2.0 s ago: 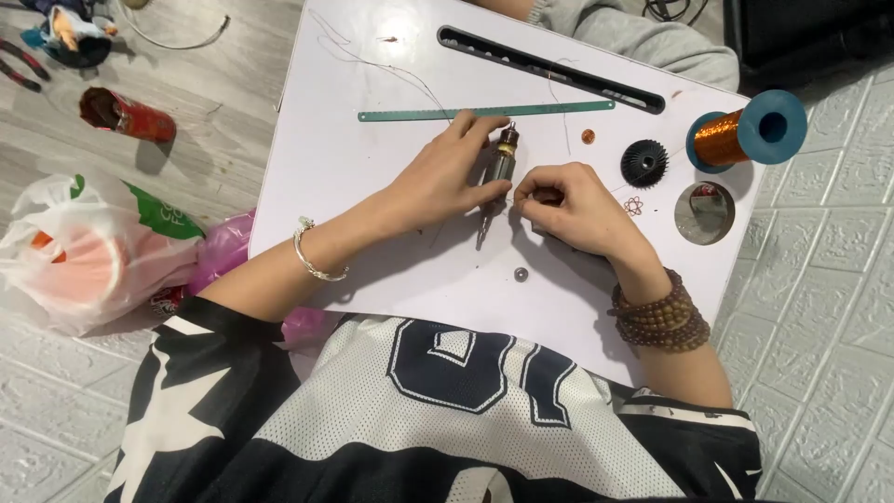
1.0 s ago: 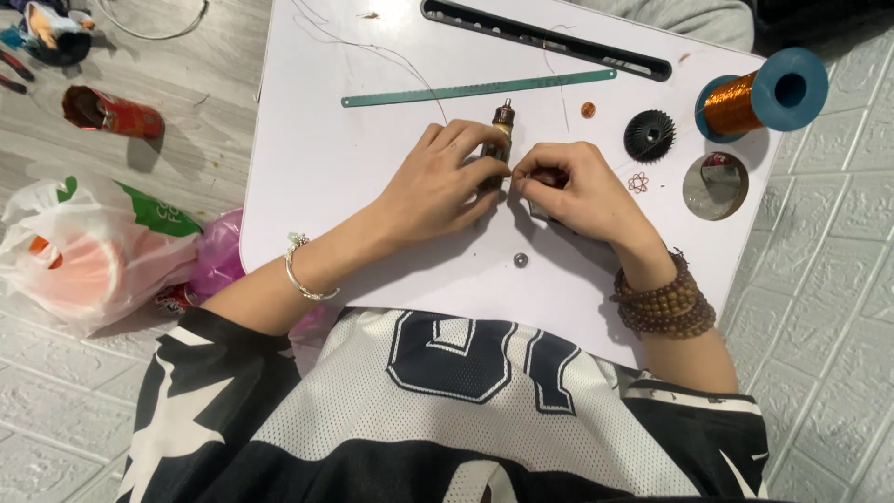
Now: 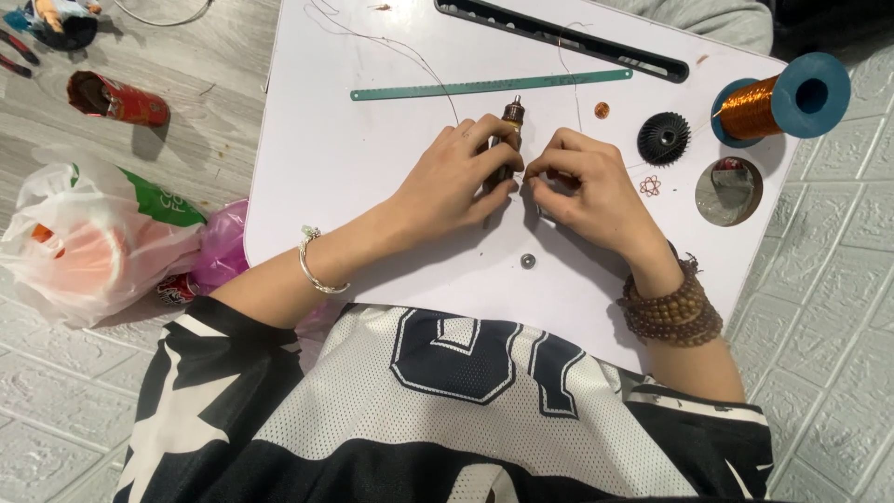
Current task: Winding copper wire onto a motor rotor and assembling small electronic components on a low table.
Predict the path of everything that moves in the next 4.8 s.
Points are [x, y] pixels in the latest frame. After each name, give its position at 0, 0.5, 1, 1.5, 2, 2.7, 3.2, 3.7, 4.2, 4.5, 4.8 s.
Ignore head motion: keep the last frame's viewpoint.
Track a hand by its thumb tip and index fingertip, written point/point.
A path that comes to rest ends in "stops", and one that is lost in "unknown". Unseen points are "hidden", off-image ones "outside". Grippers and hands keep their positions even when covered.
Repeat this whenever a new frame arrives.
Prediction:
thin copper wire strand: [525, 175] [523, 173] [520, 172] [518, 170] hidden hidden [530, 163] [525, 164] [538, 162] [541, 159] [557, 151]
left hand: [512, 183]/[515, 168] [513, 181]/[512, 174] [511, 177]/[514, 160] [504, 172]/[512, 159] [507, 173]/[515, 161] [512, 167]/[511, 161] [520, 159]/[519, 158] [508, 156]/[507, 151] [509, 164]/[509, 162] stops
right hand: [533, 183]/[527, 178] [533, 182]/[529, 178] [531, 184]/[528, 180] [525, 186]/[526, 185] [525, 185]/[525, 179] [517, 188]/[510, 165] [520, 178]/[520, 177] [524, 189]/[523, 178] [534, 176]/[536, 178] [527, 190]/[527, 191] [532, 189]/[531, 191]

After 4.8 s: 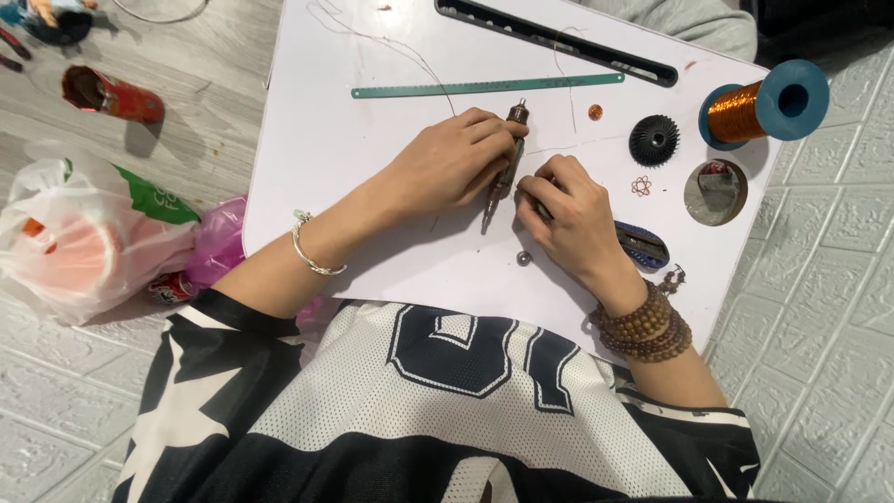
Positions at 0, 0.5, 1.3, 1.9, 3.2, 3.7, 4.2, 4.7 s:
metal motor rotor: [506, 165] [504, 178] [495, 199] [500, 193] [508, 187] [501, 183] stops
thin copper wire strand: [548, 149] [551, 147] [548, 150] [548, 152] [570, 146] [568, 143] stops
left hand: [505, 160]/[504, 158] [505, 161]/[503, 154] [497, 162]/[497, 160] [498, 169]/[499, 164] [505, 167]/[506, 162] [505, 183]/[514, 164] stops
right hand: [523, 187]/[523, 190] [525, 188]/[524, 188] [535, 188]/[529, 185] [512, 202]/[509, 201] [520, 174]/[518, 176] [520, 172]/[520, 172] [514, 181]/[513, 173] [516, 174]/[513, 168]

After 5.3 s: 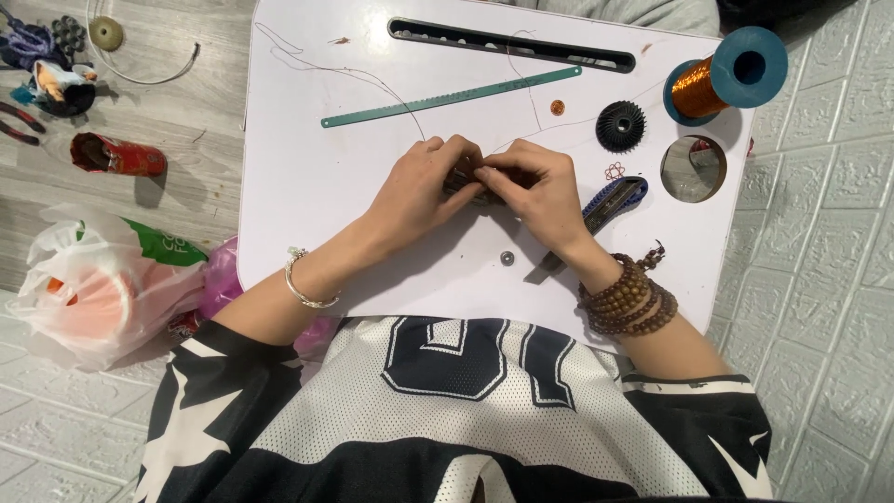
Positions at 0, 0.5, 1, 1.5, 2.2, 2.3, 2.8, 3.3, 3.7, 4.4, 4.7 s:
metal motor rotor: [471, 184] [477, 185] [449, 127] [424, 120] [430, 140] [430, 140] [475, 176] [475, 175] [478, 171] stops
thin copper wire strand: [531, 134] [520, 107] [510, 82] [499, 52] [488, 75] [490, 78] [511, 93] [533, 108] [550, 120] [549, 112] [548, 108]
left hand: [476, 188]/[477, 164] [484, 186]/[477, 166] [460, 134]/[454, 110] [435, 115]/[429, 102] [439, 136]/[449, 122] [441, 138]/[449, 122] [481, 197]/[491, 165] [481, 191]/[487, 162] [481, 184]/[487, 155] [486, 176]/[496, 157] [488, 175]/[494, 151]
right hand: [484, 172]/[478, 166] [490, 157]/[488, 160] [516, 105]/[501, 115] [489, 122]/[489, 127] [476, 140]/[478, 140] [474, 144]/[478, 139] [501, 171]/[498, 157] [514, 162]/[507, 159] [518, 154]/[510, 155] [518, 146]/[510, 149] [515, 147]/[505, 149]

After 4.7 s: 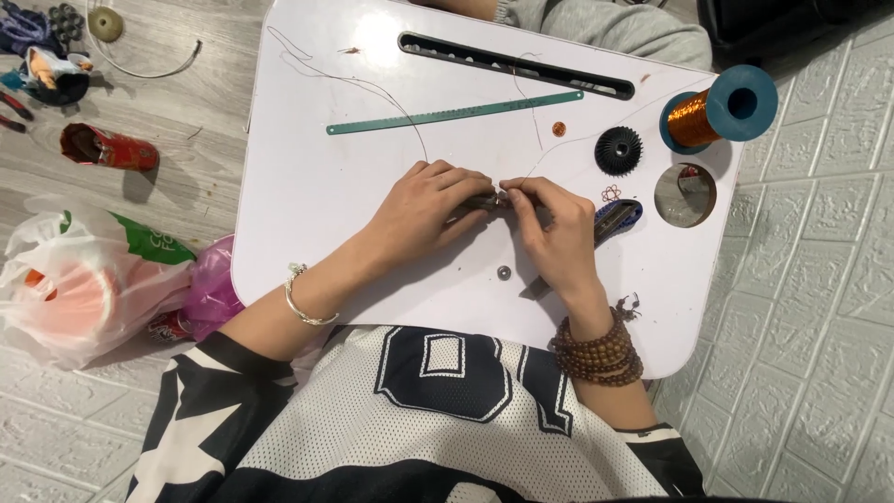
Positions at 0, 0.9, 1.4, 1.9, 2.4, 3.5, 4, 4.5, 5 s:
thin copper wire strand: [549, 151] [545, 163] [549, 164] [548, 159] [551, 159] [554, 166] [554, 166] [542, 154] [531, 148]
left hand: [485, 213]/[492, 189] [487, 214]/[491, 187] [485, 215]/[491, 185] [488, 214]/[494, 191] [490, 215]/[493, 194] [489, 213]/[495, 187] [492, 206]/[497, 192] [493, 194]/[497, 189] [493, 189]/[496, 185]
right hand: [513, 188]/[503, 189] [507, 195]/[495, 200] [506, 201]/[490, 197] [506, 199]/[493, 182] [495, 197]/[502, 194] [501, 198]/[502, 198] [503, 199]/[502, 199] [505, 197]/[503, 198] [504, 190]/[504, 190]

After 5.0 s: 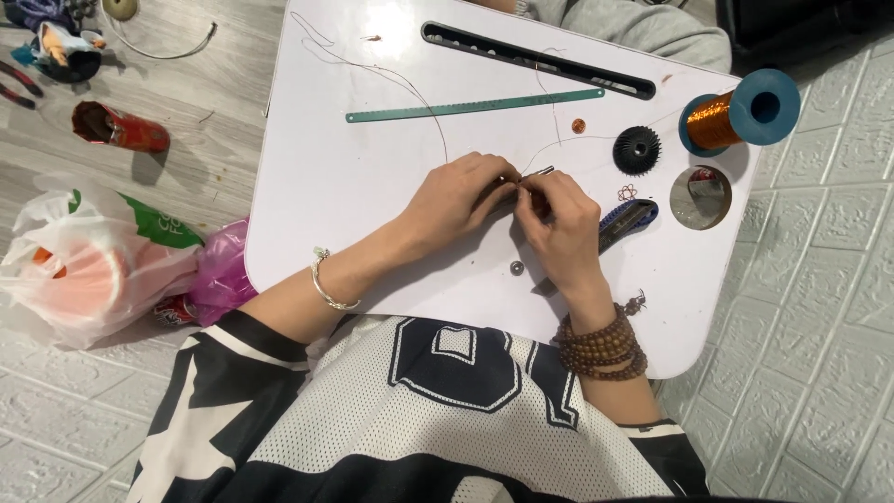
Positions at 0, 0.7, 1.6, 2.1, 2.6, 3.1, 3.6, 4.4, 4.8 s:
thin copper wire strand: [550, 145] [548, 147] [545, 146] [547, 144] [547, 150] hidden hidden hidden [573, 162]
left hand: [510, 185]/[513, 181] [509, 184]/[512, 180] [507, 185]/[514, 177] [508, 210]/[512, 172] [500, 216]/[505, 179] [500, 206]/[500, 183] [504, 199]/[506, 189] [510, 205]/[501, 202] [511, 203]/[510, 204]
right hand: [521, 186]/[521, 186] [519, 188]/[520, 189] [519, 191]/[519, 185] [511, 207]/[518, 182] [516, 206]/[519, 181] [512, 205]/[516, 182] [513, 210]/[511, 188] [517, 205]/[516, 190] [513, 194]/[521, 196]

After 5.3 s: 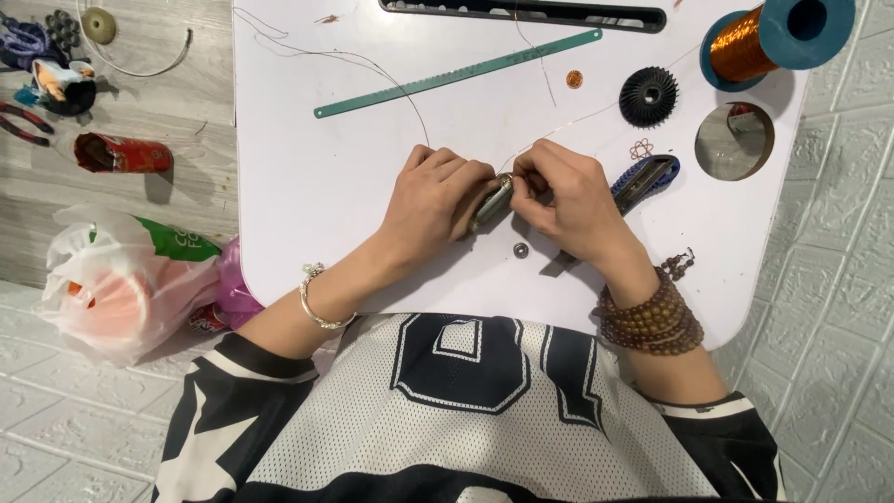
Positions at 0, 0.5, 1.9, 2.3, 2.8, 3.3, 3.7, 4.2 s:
metal motor rotor: [492, 204] [495, 202] [495, 210] [491, 214] [494, 217] stops
right hand: [510, 177]/[516, 181] [510, 187]/[514, 188] [509, 196]/[507, 196] [508, 201]/[511, 199] [515, 199]/[515, 200] [516, 203]/[514, 202] [520, 207]/[517, 207] [522, 207]/[520, 208]

